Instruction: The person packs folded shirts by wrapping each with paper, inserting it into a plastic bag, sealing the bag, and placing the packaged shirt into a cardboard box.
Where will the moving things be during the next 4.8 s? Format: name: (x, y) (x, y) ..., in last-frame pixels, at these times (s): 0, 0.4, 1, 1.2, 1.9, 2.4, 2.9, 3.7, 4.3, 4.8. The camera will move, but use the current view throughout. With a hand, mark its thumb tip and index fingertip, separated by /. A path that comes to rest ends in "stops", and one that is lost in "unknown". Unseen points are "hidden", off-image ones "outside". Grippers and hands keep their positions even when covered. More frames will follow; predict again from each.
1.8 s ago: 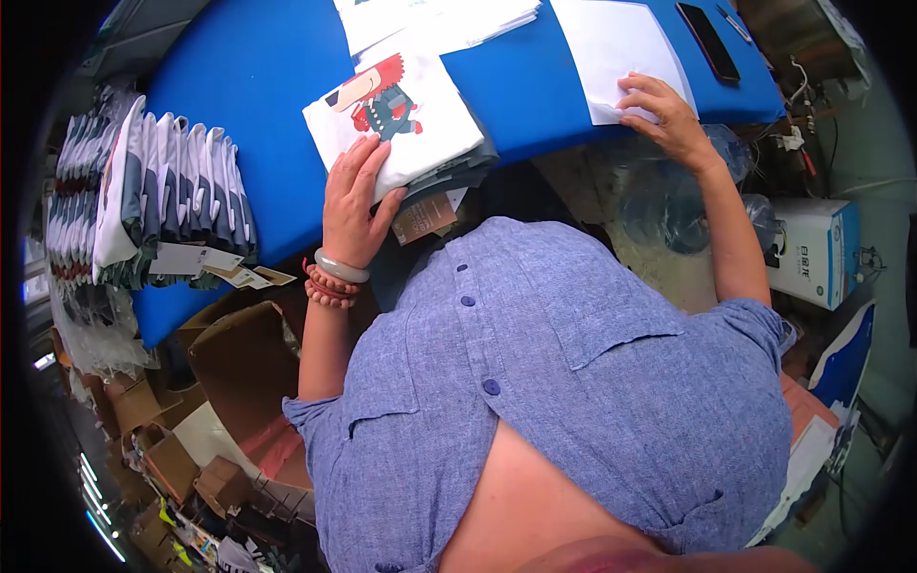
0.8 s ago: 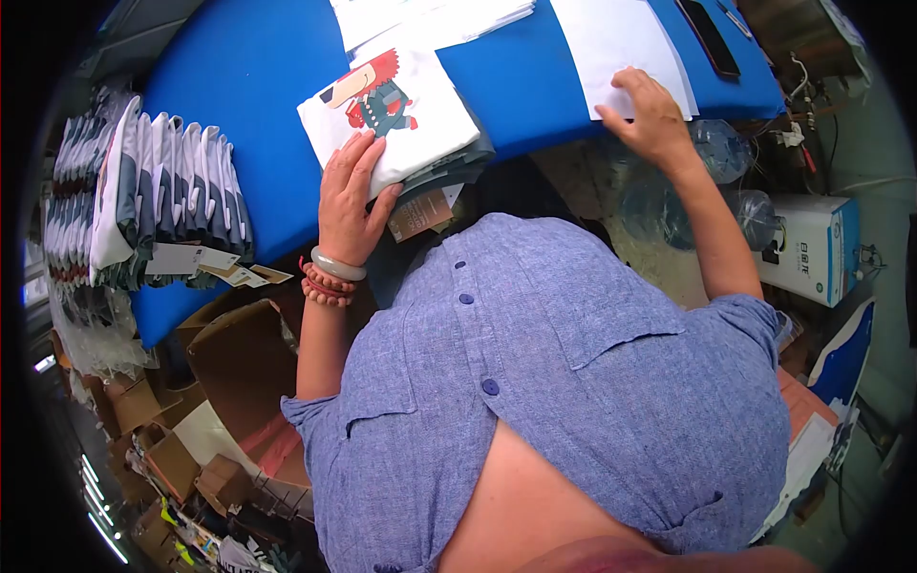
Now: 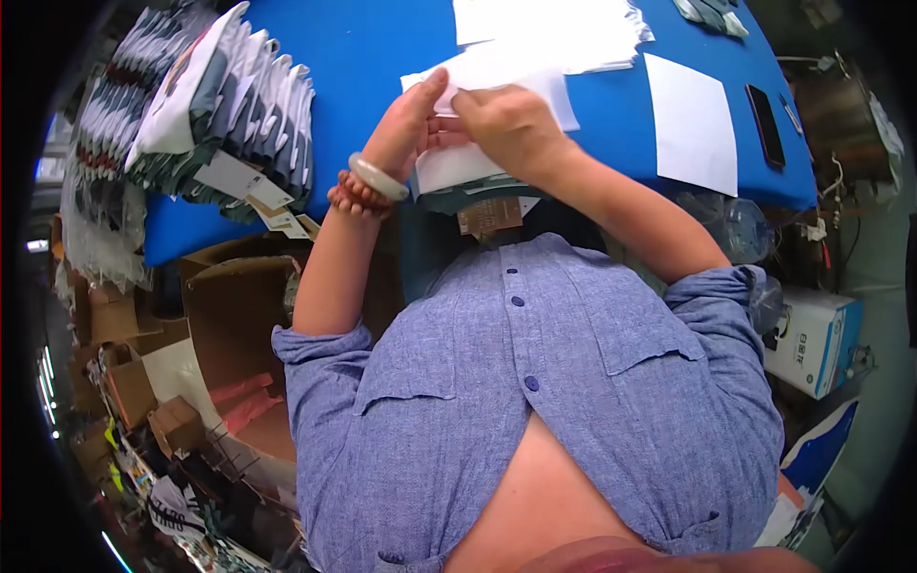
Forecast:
folded white and green cartoon shirt: (473, 155) (473, 155) (473, 155) (473, 155) (486, 123) (499, 138) (510, 146) (589, 136) (601, 145) (576, 116)
thin white paper sheet: (509, 79) (482, 75) (475, 75) (475, 80) (482, 91) (489, 122) (492, 131) (570, 107) (568, 108) (545, 78)
clear plastic bag with green lettering: (537, 23) (537, 23) (537, 23) (537, 23) (537, 23) (537, 23) (537, 23) (557, 12) (584, 29) (585, 29)
left hand: (443, 72)/(468, 89) (438, 94)/(429, 72) (440, 105)/(404, 57) (456, 90)/(469, 45) (453, 108)/(449, 74) (435, 121)/(426, 86) (451, 128)/(458, 94) (511, 50)/(516, 44) (515, 57)/(504, 55) (513, 57)/(510, 53)
right hand: (474, 121)/(470, 109) (495, 115)/(506, 91) (527, 110)/(528, 77) (518, 119)/(503, 98) (515, 102)/(504, 66) (520, 105)/(517, 78) (520, 109)/(520, 80) (612, 128)/(611, 117) (612, 127)/(607, 119) (592, 84)/(582, 94)

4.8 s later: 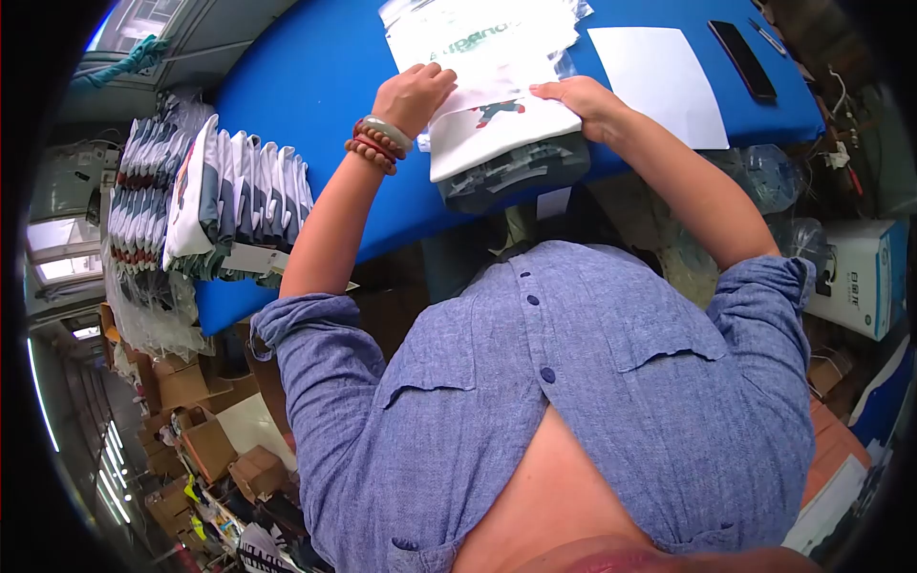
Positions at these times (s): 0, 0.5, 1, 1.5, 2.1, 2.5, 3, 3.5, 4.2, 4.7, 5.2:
folded white and green cartoon shirt: (504, 132) (489, 136) (494, 115) (484, 94) (449, 74) (394, 75) (382, 88) (390, 82) (403, 78) stops
thin white paper sheet: (490, 95) (485, 98) (487, 76) hidden hidden hidden hidden hidden hidden hidden hidden
clear plastic bag with green lettering: (480, 46) (479, 41) (476, 45) (464, 58) (438, 63) (385, 91) (377, 124) (396, 112) (400, 100) (405, 102) (398, 108)
left hand: (450, 88)/(446, 84) (483, 55)/(466, 59) (457, 82)/(455, 77) (422, 111)/(414, 117) (432, 135)/(431, 126) (425, 168)/(430, 153) (398, 129)/(390, 86) (380, 112)/(400, 72) (383, 108)/(403, 64) (382, 109)/(404, 65) (394, 110)/(406, 65)
right hand: (530, 86)/(529, 97) (504, 96)/(507, 101) (513, 71)/(515, 78) (526, 95)/(547, 61) (479, 113)/(447, 106) (436, 85)/(403, 86) (473, 124)/(446, 109) (486, 118)/(464, 112) (464, 134)/(440, 114) (447, 120)/(456, 107) (429, 135)/(416, 121)

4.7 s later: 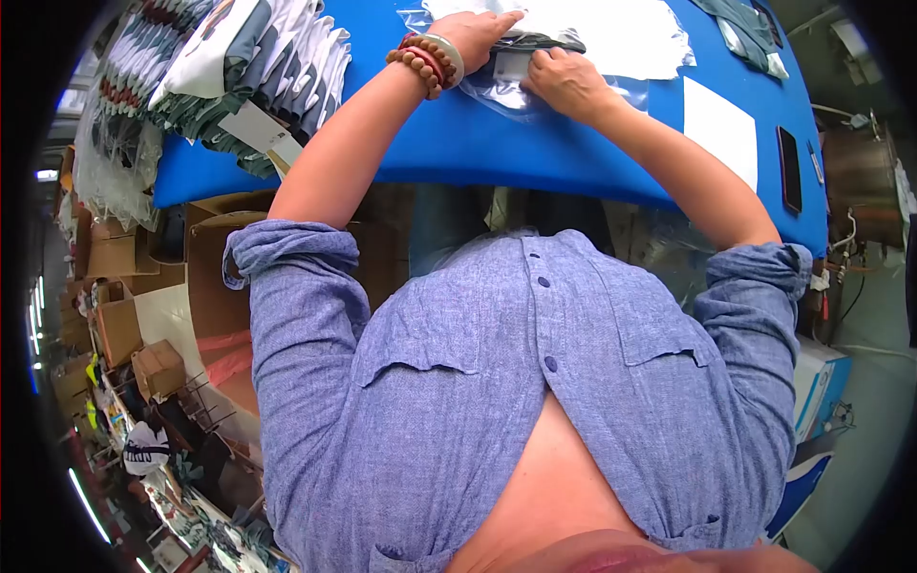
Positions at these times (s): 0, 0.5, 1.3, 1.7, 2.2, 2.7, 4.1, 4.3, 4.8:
folded white and green cartoon shirt: (516, 20) (517, 25) (514, 35) (516, 29) hidden hidden (496, 84) stops
clear plastic bag with green lettering: (513, 46) (505, 47) (502, 59) (496, 55) (487, 81) (497, 94) (504, 95) (501, 90) (497, 114)
left hand: (473, 39)/(519, 12) (484, 46)/(526, 14) (469, 119)/(484, 79) (477, 39)/(512, 11) (483, 11)/outside (480, 43)/(507, 8) (436, 132)/(440, 141) (434, 134)/(439, 140) (406, 152)/(411, 147)
right hand: (529, 83)/(543, 76) (506, 88)/(498, 69) (533, 97)/(543, 64) (519, 99)/(508, 68) (508, 69)/(508, 68) (496, 72)/(491, 62) (445, 154)/(452, 150) (455, 168)/(460, 159) (668, 339)/(673, 339)

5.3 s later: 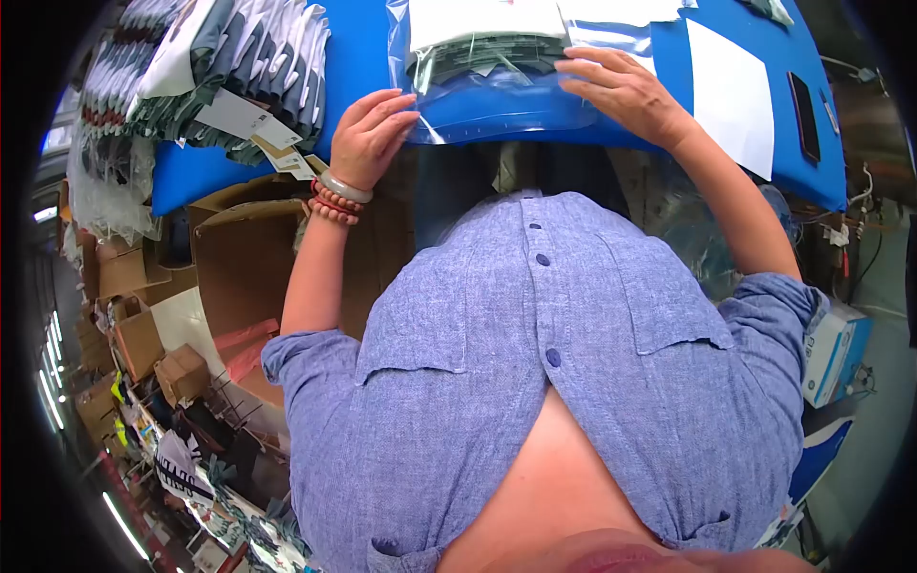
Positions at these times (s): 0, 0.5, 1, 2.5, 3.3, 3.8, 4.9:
folded white and green cartoon shirt: (487, 32) (487, 32) (482, 6) (431, 71) (299, 259) (281, 272) (281, 272)
clear plastic bag with green lettering: (490, 64) (491, 54) (481, 22) (454, 38) (300, 259) (281, 272) (281, 272)
folded white and green cartoon shirt: (179, 50) (179, 50) (179, 50) (179, 50) (179, 50) (179, 50) (161, 45)
left hand: (407, 122)/(414, 112) (411, 94)/(396, 91) (495, 123)/(496, 74) (363, 229)/(336, 169) (303, 274)/(309, 274) (136, 175)/(119, 164) (127, 81)/(122, 62)
right hand: (591, 94)/(570, 81) (585, 79)/(601, 82) (516, 130)/(505, 67) outside (366, 174)/(369, 165) (204, 33)/(200, 13) (140, 47)/(143, 39)

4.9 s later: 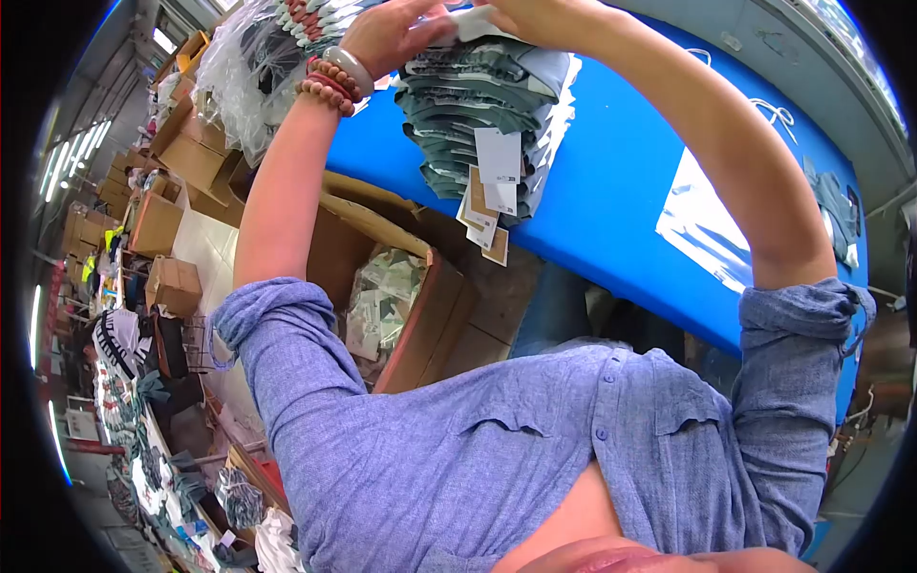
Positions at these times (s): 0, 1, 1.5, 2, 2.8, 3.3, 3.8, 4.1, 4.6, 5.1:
folded white and green cartoon shirt: (480, 29) (499, 39) (473, 39) (653, 176) (712, 272) (695, 268) stops
left hand: (447, 24)/outside (443, 59)/(416, 59) (411, 50)/(408, 50) (564, 220)/(574, 170) (696, 334)/(730, 309) (672, 331)/(708, 326) (676, 327)/(708, 328) (674, 335)/(703, 335) (670, 327)/(707, 326) unknown
right hand: (487, 13)/(486, 6) (518, 49)/(531, 62) (506, 16)/(514, 7) (747, 238)/(734, 187) (761, 328)/(775, 310) (773, 370)/(779, 356) (775, 367)/(780, 359) (793, 331)/(804, 327) (771, 300)/(785, 302) (761, 312)/(779, 304)

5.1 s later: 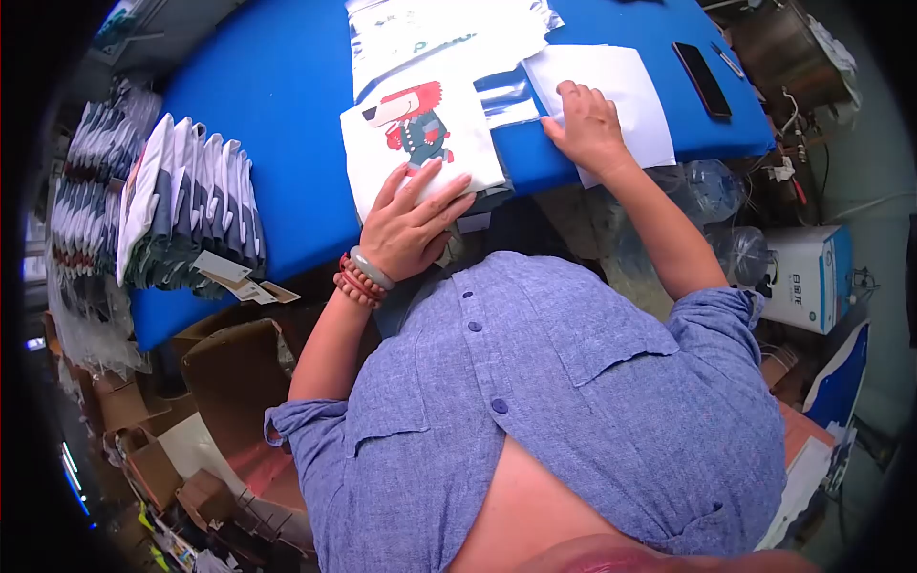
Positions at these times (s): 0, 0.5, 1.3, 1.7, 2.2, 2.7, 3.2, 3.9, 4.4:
folded white and green cartoon shirt: (420, 140) (420, 140) (420, 140) (420, 140) (420, 140) (420, 140) (423, 154) stops
thin white paper sheet: (602, 107) (590, 105) (554, 48) (397, 105) (404, 126) (393, 118) (398, 120) (400, 134) (403, 126)
right hand: (549, 119)/(566, 94) (547, 118)/(555, 115) outside (481, 43)/(469, 51) (447, 98)/(470, 59) (427, 140)/(408, 105) (445, 127)/(423, 92) (443, 118)/(426, 81) (447, 88)/(467, 64)

